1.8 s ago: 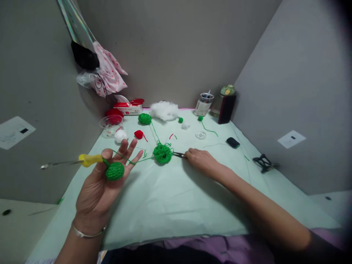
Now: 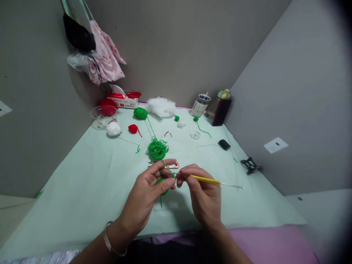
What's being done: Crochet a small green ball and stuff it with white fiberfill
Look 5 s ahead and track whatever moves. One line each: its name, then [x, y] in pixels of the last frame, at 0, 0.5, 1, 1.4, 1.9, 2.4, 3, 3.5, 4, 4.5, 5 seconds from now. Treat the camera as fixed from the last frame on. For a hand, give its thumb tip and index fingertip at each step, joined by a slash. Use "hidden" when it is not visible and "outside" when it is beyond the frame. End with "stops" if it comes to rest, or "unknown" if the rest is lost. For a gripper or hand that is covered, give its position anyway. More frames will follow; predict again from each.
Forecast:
yellow-handled crochet hook: [207, 180] [214, 177] [211, 181] [210, 185] [210, 184] [208, 186] [204, 199] [201, 178] [207, 175] [203, 181] [202, 172]
small crocheted green ball: [162, 187] [159, 187] [157, 187] [157, 188] [157, 187] [158, 187] [158, 193] [152, 184] [151, 191] [154, 190] [148, 190]
left hand: [178, 176]/[176, 161] [173, 171]/[173, 157] [172, 172]/[170, 168] [171, 171]/[167, 171] [170, 172]/[167, 171] [173, 171]/[170, 173] [174, 173]/[176, 160] [171, 173]/[169, 157] [169, 170]/[170, 157] [173, 171]/[167, 155] [167, 172]/[166, 158]
right hand: [189, 175]/[183, 172] [196, 172]/[188, 174] [192, 175]/[186, 178] [188, 177]/[183, 180] [189, 175]/[183, 179] [185, 179]/[179, 180] [183, 183]/[175, 178] [183, 174]/[175, 173] [191, 173]/[184, 174] [184, 177]/[177, 175] [190, 171]/[181, 173]

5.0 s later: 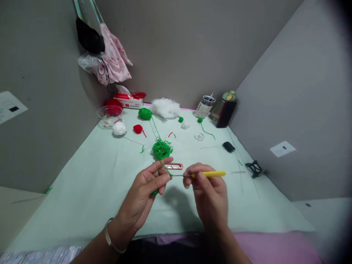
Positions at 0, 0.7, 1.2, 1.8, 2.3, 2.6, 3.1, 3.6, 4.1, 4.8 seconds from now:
yellow-handled crochet hook: [210, 174] [211, 165] [193, 143] [195, 147] [199, 134] [189, 143] [180, 153] [194, 143] [209, 138] [177, 154]
small crocheted green ball: [155, 189] [164, 178] [174, 160] [164, 162] [164, 164] [166, 166] [163, 160] [166, 167] [163, 167] [161, 164]
left hand: [174, 172]/[172, 158] [185, 164]/[182, 155] [183, 150]/[174, 148] [181, 151]/[173, 156] [177, 149]/[172, 154] [179, 154]/[173, 157] [173, 154]/[170, 157] [180, 155]/[172, 158] [179, 156]/[172, 161] [175, 151]/[171, 159]
right hand: [197, 172]/[189, 173] [189, 158]/[183, 153] [186, 138]/[178, 136] [182, 144]/[177, 144] [191, 139]/[185, 138] [179, 149]/[181, 153] [173, 158]/[184, 162] [184, 149]/[175, 147] [198, 135]/[190, 127] [174, 154]/[166, 159]

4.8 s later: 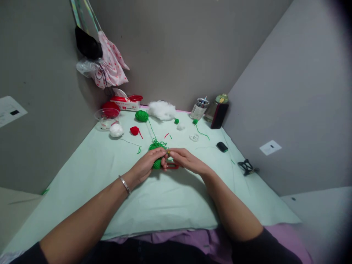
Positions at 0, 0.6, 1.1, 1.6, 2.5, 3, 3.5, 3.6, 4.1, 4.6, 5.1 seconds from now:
yellow-handled crochet hook: [172, 153] [179, 148] [186, 142] [191, 140] stops
small crocheted green ball: [157, 164] [155, 165] [162, 160] [168, 157] [170, 157] [169, 157] [168, 156] [170, 157] [169, 155] [169, 155] [172, 157]
left hand: [169, 151]/[166, 158] [167, 155]/[165, 161] [168, 151]/[173, 157] [167, 156]/[177, 154] [170, 153]/[177, 152] [173, 159]/[174, 154] [168, 149]/[176, 154] [169, 152]/[176, 153] [169, 150]/[173, 155] [173, 162]/[174, 151] [174, 156]/[176, 154]
right hand: [168, 153]/[162, 159] [171, 151]/[168, 156] [178, 144]/[175, 148] [182, 139]/[180, 143] stops

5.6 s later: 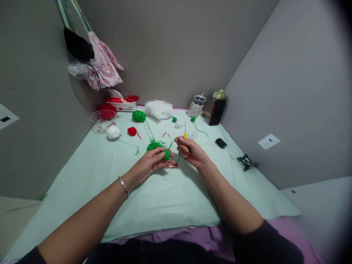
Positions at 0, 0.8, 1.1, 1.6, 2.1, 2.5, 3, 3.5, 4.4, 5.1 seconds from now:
small crocheted green ball: [166, 155] [165, 154] [164, 156] [167, 158] [166, 159] [168, 160] [169, 162] [168, 162] [168, 162] [166, 159]
left hand: [167, 152]/[170, 151] [166, 149]/[172, 154] [164, 150]/[173, 150] [165, 156]/[172, 150] [170, 159]/[168, 153] [172, 160]/[174, 156] [168, 159]/[177, 153] [172, 163]/[174, 161] [170, 162]/[179, 159] [170, 157]/[174, 156]
right hand: [178, 137]/[176, 142] [177, 138]/[175, 143] [177, 138]/[175, 143] [177, 138]/[175, 143] [176, 139]/[175, 143] [176, 139]/[174, 143] [176, 139]/[175, 144] [176, 140]/[174, 144] [176, 140]/[175, 144] [179, 137]/[185, 146]

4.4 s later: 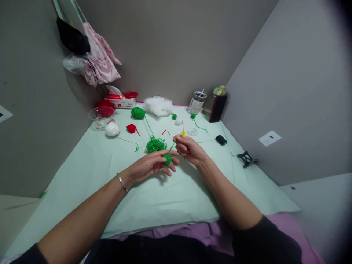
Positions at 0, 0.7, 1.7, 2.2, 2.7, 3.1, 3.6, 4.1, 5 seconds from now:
yellow-handled crochet hook: [183, 136] [187, 134] [195, 104] [183, 116] [167, 132] [166, 157] [182, 142] [174, 148] [187, 136]
small crocheted green ball: [167, 159] [165, 156] [197, 121] stops
red thread snips: [170, 163] [170, 163] [170, 163] [170, 163] [170, 163] [158, 163] [171, 157] [192, 147] [192, 147]
loose green yarn bundle: [155, 145] [155, 145] [155, 145] [155, 145] [155, 145] [155, 145] [139, 146] [136, 145] [136, 145]
small tuft of white fiberfill: [178, 122] [178, 122] [178, 122] [172, 119] [166, 116] stops
left hand: [170, 159]/[178, 155] [169, 154]/[174, 153] [174, 164]/[176, 165] [177, 176]/[178, 174] [164, 183]/[165, 181] [154, 155]/[148, 156] [134, 124]/[135, 132] [170, 165]/[172, 169] [167, 160]/[167, 163]
right hand: [175, 136]/[174, 141] [179, 133]/[185, 143] [190, 107]/[192, 106] unknown

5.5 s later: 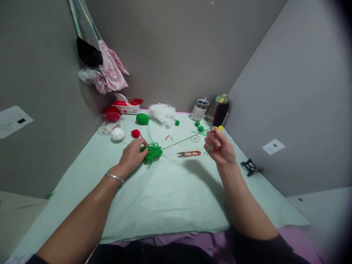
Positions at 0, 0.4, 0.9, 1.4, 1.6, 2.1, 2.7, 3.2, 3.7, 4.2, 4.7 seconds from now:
yellow-handled crochet hook: [220, 129] [235, 135] [180, 153] [188, 144] [189, 145] [177, 154] [181, 150] [182, 149] [180, 154] [180, 154] [177, 157]
loose green yarn bundle: [152, 153] [126, 140] [133, 149] stops
left hand: [150, 146]/[148, 146] [119, 132]/[118, 129] [174, 153]/[180, 163] [166, 148]/[169, 153] [168, 150]/[170, 157] [168, 151]/[170, 152] [172, 157]/[169, 159] [171, 157]/[168, 158] [173, 157]/[172, 160] stops
right hand: [212, 128]/[211, 132] [232, 121]/[234, 127] [171, 158]/[171, 159] [180, 145]/[184, 151] [182, 144]/[184, 151] [167, 163]/[169, 161] [170, 155]/[172, 155] [170, 152]/[172, 154] [170, 153]/[171, 155] [170, 154]/[171, 157] [172, 156]/[171, 157]

